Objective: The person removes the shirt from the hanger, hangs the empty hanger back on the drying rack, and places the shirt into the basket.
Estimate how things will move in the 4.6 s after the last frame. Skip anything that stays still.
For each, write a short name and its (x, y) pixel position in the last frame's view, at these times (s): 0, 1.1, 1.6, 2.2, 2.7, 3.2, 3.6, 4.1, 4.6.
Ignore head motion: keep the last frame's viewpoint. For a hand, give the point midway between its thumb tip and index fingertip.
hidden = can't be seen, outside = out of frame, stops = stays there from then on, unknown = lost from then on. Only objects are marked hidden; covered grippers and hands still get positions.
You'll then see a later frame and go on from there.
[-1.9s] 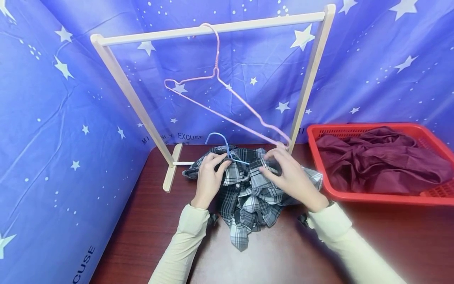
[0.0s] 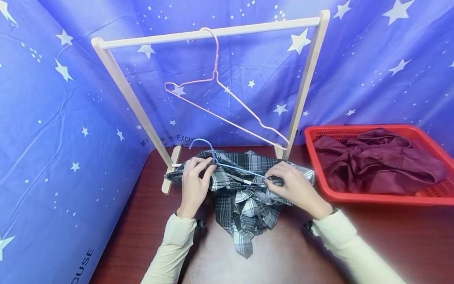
blue wire hanger: (219, 170) (215, 168) (214, 168) (211, 168) (207, 168) stops
left hand: (219, 162) (210, 159) (209, 159) (208, 159) (204, 159) stops
right hand: (272, 181) (278, 181) (283, 181) (288, 179) (286, 179) (285, 177) (284, 176) (283, 177) (279, 178)

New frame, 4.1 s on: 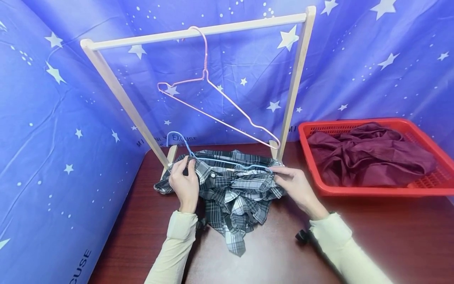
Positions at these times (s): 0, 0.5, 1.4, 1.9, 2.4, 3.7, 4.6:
blue wire hanger: (201, 166) (201, 166) (205, 168) (209, 170) (213, 169) (230, 167) (243, 164)
left hand: (196, 158) (197, 157) (202, 158) (208, 159) (208, 161) (205, 166) (202, 167)
right hand: (277, 174) (273, 174) (263, 168) (261, 172) (267, 170) (287, 166) (303, 164)

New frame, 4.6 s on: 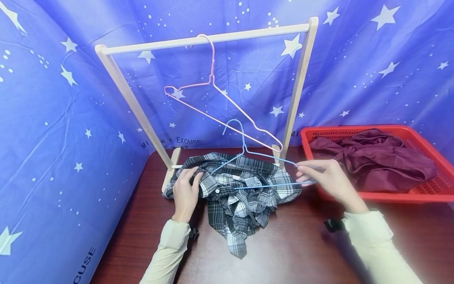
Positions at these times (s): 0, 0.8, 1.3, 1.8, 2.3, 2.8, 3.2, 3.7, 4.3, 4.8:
blue wire hanger: (246, 166) (259, 162) (264, 160) (267, 159) (267, 159) (268, 159) (267, 159) (267, 160) (268, 156) (273, 146)
left hand: (205, 169) (205, 170) (204, 173) (204, 174) (195, 165) (169, 147) (156, 138) stops
right hand: (305, 167) (320, 168) (327, 166) (331, 165) (331, 165) (331, 166) (331, 166) (331, 167) (333, 164) (338, 157)

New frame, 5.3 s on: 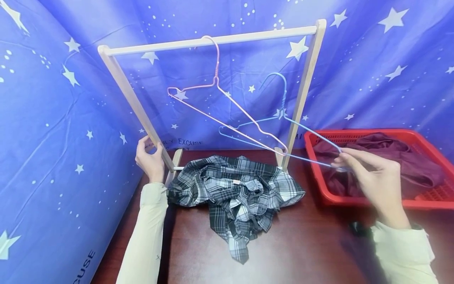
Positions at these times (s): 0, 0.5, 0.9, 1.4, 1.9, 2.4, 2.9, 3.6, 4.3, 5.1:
blue wire hanger: (280, 133) (286, 114) (283, 103) (279, 91) (266, 102) stops
right hand: (350, 155) (353, 142) (351, 133) (346, 121) (330, 123) (319, 135) (312, 156) (277, 171) (245, 179) (235, 191)

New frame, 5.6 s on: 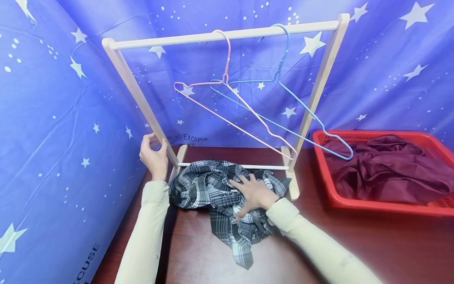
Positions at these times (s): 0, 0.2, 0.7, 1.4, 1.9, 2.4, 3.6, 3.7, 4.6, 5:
black and white plaid shirt: (233, 200) (232, 200) (230, 202) (236, 196) (251, 177) (264, 170) (306, 165) (309, 162) (345, 163) (370, 164)
right hand: (239, 199) (238, 201) (242, 203) (250, 191) (268, 173) (284, 164) (342, 158) (347, 157) (387, 157) (416, 157)

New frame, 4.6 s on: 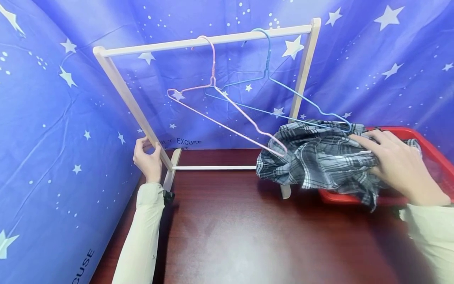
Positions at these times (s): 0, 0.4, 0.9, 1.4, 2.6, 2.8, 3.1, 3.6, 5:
black and white plaid shirt: (330, 159) (353, 159) (394, 144) (389, 150) (368, 160) (365, 162) (366, 161) (370, 160) (370, 160)
right hand: (368, 152) (395, 151) (433, 126) (421, 136) unknown

